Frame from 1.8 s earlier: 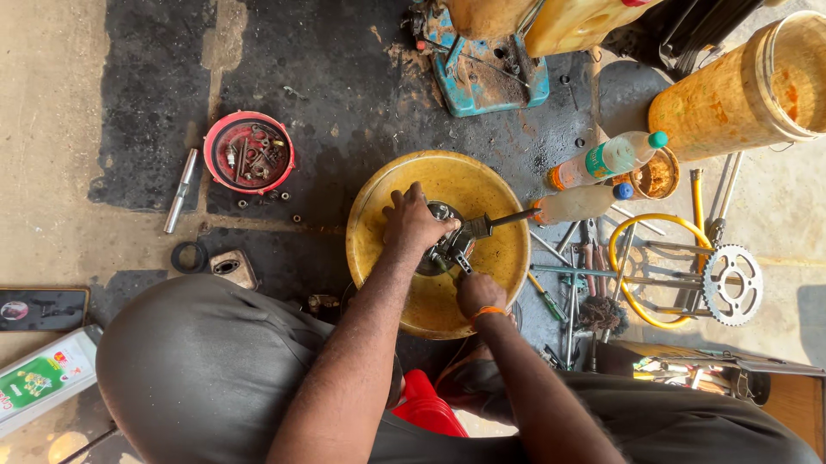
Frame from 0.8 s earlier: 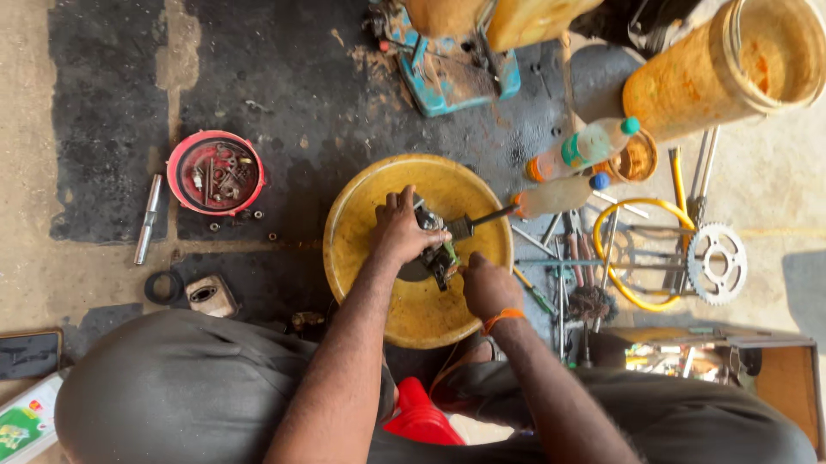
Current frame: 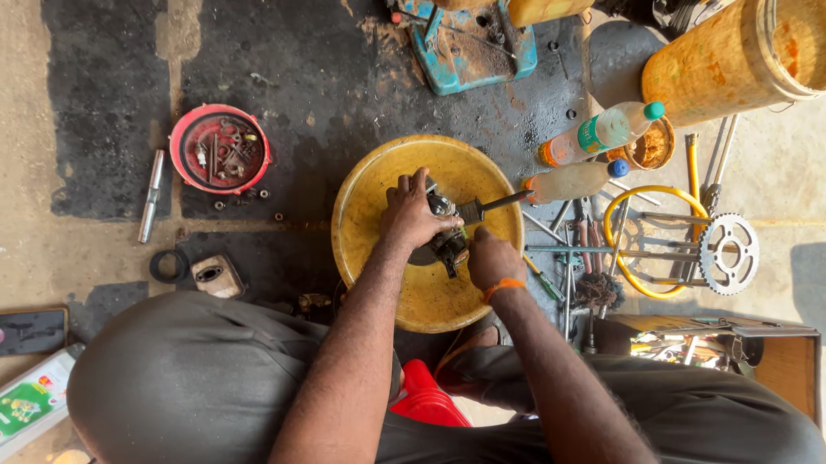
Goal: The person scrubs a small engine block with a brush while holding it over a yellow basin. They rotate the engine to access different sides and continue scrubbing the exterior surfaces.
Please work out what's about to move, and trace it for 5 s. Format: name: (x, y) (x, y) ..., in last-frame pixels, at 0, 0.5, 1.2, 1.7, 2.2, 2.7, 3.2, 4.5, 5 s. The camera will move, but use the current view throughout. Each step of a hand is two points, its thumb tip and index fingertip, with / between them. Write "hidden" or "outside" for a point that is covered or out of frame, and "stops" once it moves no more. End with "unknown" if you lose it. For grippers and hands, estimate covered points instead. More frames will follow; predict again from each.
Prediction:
small metal engine block: (439, 229) (443, 228) (444, 230) (461, 234) (473, 229) (462, 222) (457, 221) (442, 237) (440, 236)
green toothbrush: (466, 249) (472, 245) (478, 260) (482, 270) (482, 259) (474, 248) (459, 263) (455, 275) (451, 268)
left hand: (461, 226)/(424, 166) (461, 228)/(426, 167) (463, 220)/(420, 166) (483, 222)/(441, 186) (492, 218)/(463, 182) (480, 207)/(450, 175) (473, 200)/(440, 170) (453, 238)/(447, 171) (453, 236)/(443, 169)
right hand: (471, 248)/(480, 249) (472, 248)/(482, 249) (479, 258)/(479, 254) (486, 284)/(487, 291) (479, 270)/(471, 278) (471, 264)/(465, 273) (459, 283)/(456, 292) (461, 284)/(465, 291) (467, 279)/(474, 286)

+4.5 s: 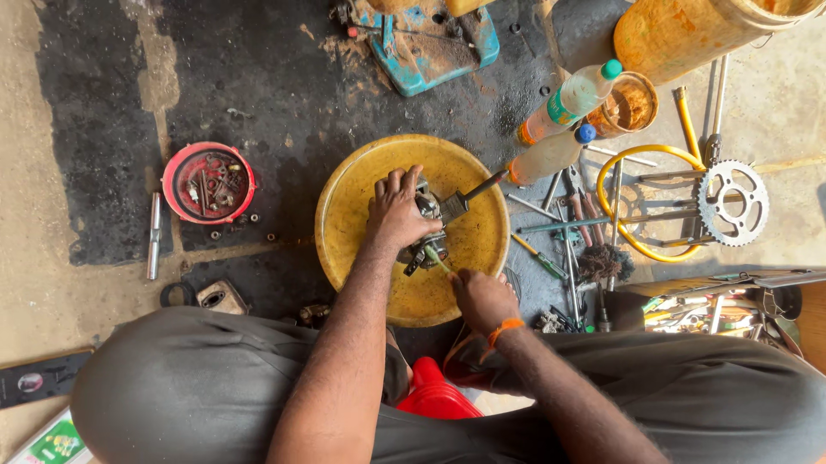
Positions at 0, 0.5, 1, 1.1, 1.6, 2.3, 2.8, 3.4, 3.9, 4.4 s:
green toothbrush: (441, 264) (436, 258) (454, 269) (440, 274) (445, 258) (452, 234) (445, 226) (444, 242) (447, 240) (436, 252)
left hand: (434, 229)/(416, 165) (434, 227)/(413, 163) (433, 219)/(405, 162) (435, 218)/(401, 161) (444, 221)/(401, 176) (424, 193)/(371, 174) (421, 190)/(370, 177) (416, 191)/(361, 169) (406, 195)/(348, 181) (408, 202)/(353, 193)
right hand: (447, 272)/(455, 279) (451, 266)/(463, 272) (454, 273)/(466, 282) (455, 281)/(466, 288) (467, 259)/(470, 263) (460, 243)/(466, 245) (455, 240)/(463, 244) (453, 253)/(462, 258) (448, 254)/(439, 276) (435, 248)/(424, 272)

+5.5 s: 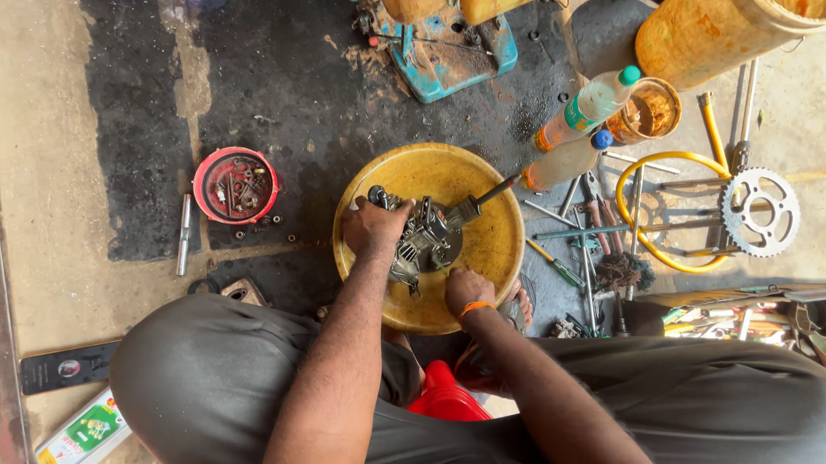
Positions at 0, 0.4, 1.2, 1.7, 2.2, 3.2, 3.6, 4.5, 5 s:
small metal engine block: (417, 237) (427, 242) (432, 234) (427, 240) (429, 232) stops
green toothbrush: hidden hidden hidden (473, 260) (487, 247) (470, 232) (472, 227) (469, 253) (449, 258)
left hand: (414, 206)/(360, 206) (419, 208)/(365, 213) (429, 219)/(372, 221) (424, 210)/(370, 219) (416, 198)/(377, 214) (439, 192)/(396, 196) (399, 192)/(398, 209) (394, 184)/(401, 212) (398, 189)/(398, 211)
right hand: (450, 281)/(455, 284) (437, 280)/(429, 290) (434, 298)/(424, 294) (475, 271)/(482, 273) (490, 261)/(498, 264) (465, 252)/(471, 247) (480, 244)/(486, 241) (482, 262)/(488, 267) (460, 259)/(460, 277)

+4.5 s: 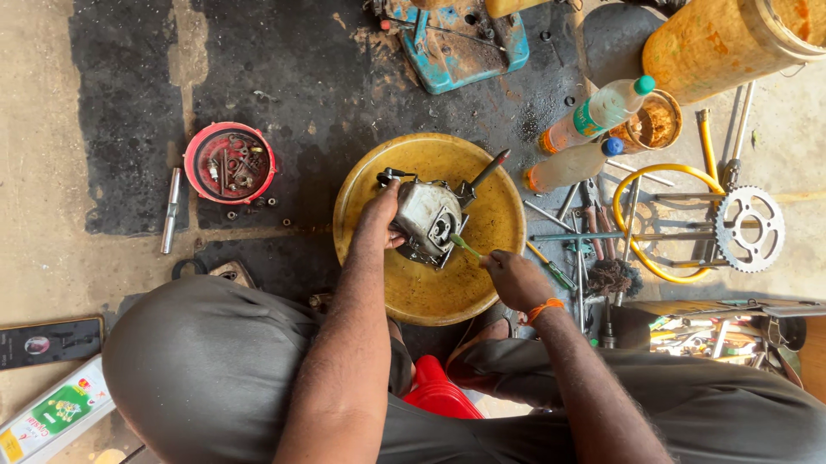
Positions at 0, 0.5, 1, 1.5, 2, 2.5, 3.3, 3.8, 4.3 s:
small metal engine block: (427, 222) (431, 225) (441, 223) (442, 217) (442, 205) (445, 212) (446, 205) (446, 205) (432, 208)
green toothbrush: (470, 250) (448, 254) (464, 231) (468, 249) (474, 231) (479, 249) (467, 250) (465, 253) (467, 260)
left hand: (399, 175)/(402, 204) (403, 181)/(399, 203) (426, 181)/(409, 203) (420, 180)/(407, 203) (417, 172)/(411, 194) (431, 175)/(403, 181) (415, 171)/(414, 191) (414, 176)/(436, 184) (402, 196)/(379, 226)
right hand: (483, 260)/(487, 266) (459, 255)/(457, 274) (477, 244)/(491, 237) (473, 240)/(459, 252) (479, 243)/(486, 248) (487, 259)/(496, 255) (474, 265)/(476, 258) stops

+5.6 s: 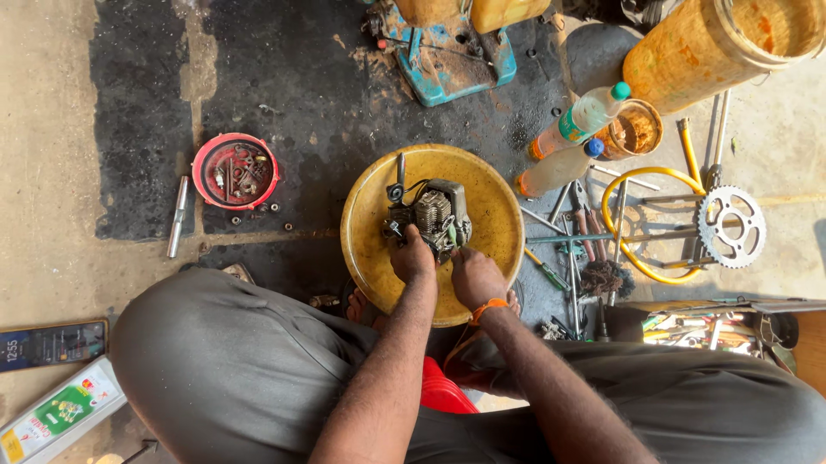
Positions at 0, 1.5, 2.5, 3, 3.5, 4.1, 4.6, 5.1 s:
small metal engine block: (435, 218) (447, 224) (448, 216) (452, 216) (460, 217) (439, 214) stops
green toothbrush: (456, 241) (479, 247) (480, 243) (480, 237) (471, 238) (462, 252) (465, 240) (473, 217)
left hand: (408, 223)/(403, 231) (428, 216)/(412, 224) (423, 205)/(407, 213) (432, 197)/(419, 203) (441, 198)/(422, 199) (413, 190)/(410, 199) stops
right hand: (453, 254)/(454, 264) (486, 263)/(489, 266) (485, 256)/(491, 260) (489, 248)/(497, 246) (481, 247)/(489, 249) (473, 258)/(479, 256) (479, 246)/(481, 242) (483, 236)/(484, 235)

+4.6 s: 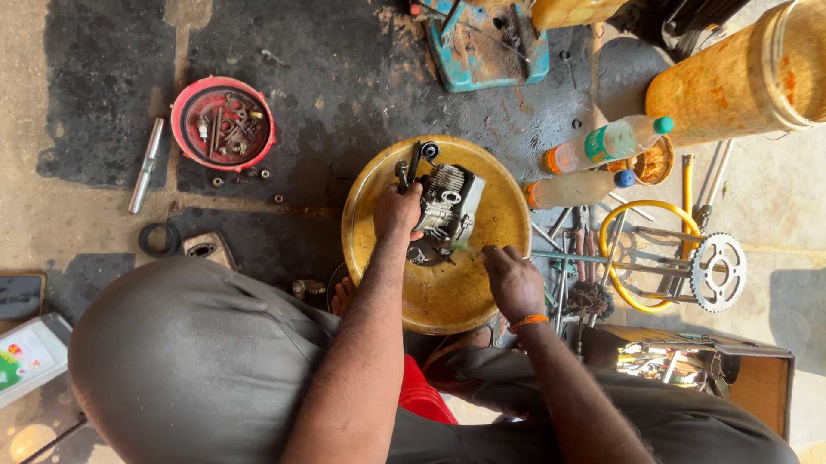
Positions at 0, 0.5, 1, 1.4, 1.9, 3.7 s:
small metal engine block: (443, 211) (445, 213) (456, 213) (443, 200) (437, 195) hidden
green toothbrush: (471, 250) (484, 228) (468, 250) (470, 229) (463, 229) hidden
left hand: (418, 186)/(409, 194) (424, 187)/(416, 194) (432, 190)/(416, 195) (426, 191)/(404, 198) (417, 199)/(394, 208) unknown
right hand: (485, 260)/(486, 254) (491, 251)/(491, 248) (480, 257)/(483, 260) (480, 245)/(483, 246) (466, 241)/(468, 243) (475, 286)/(476, 290)

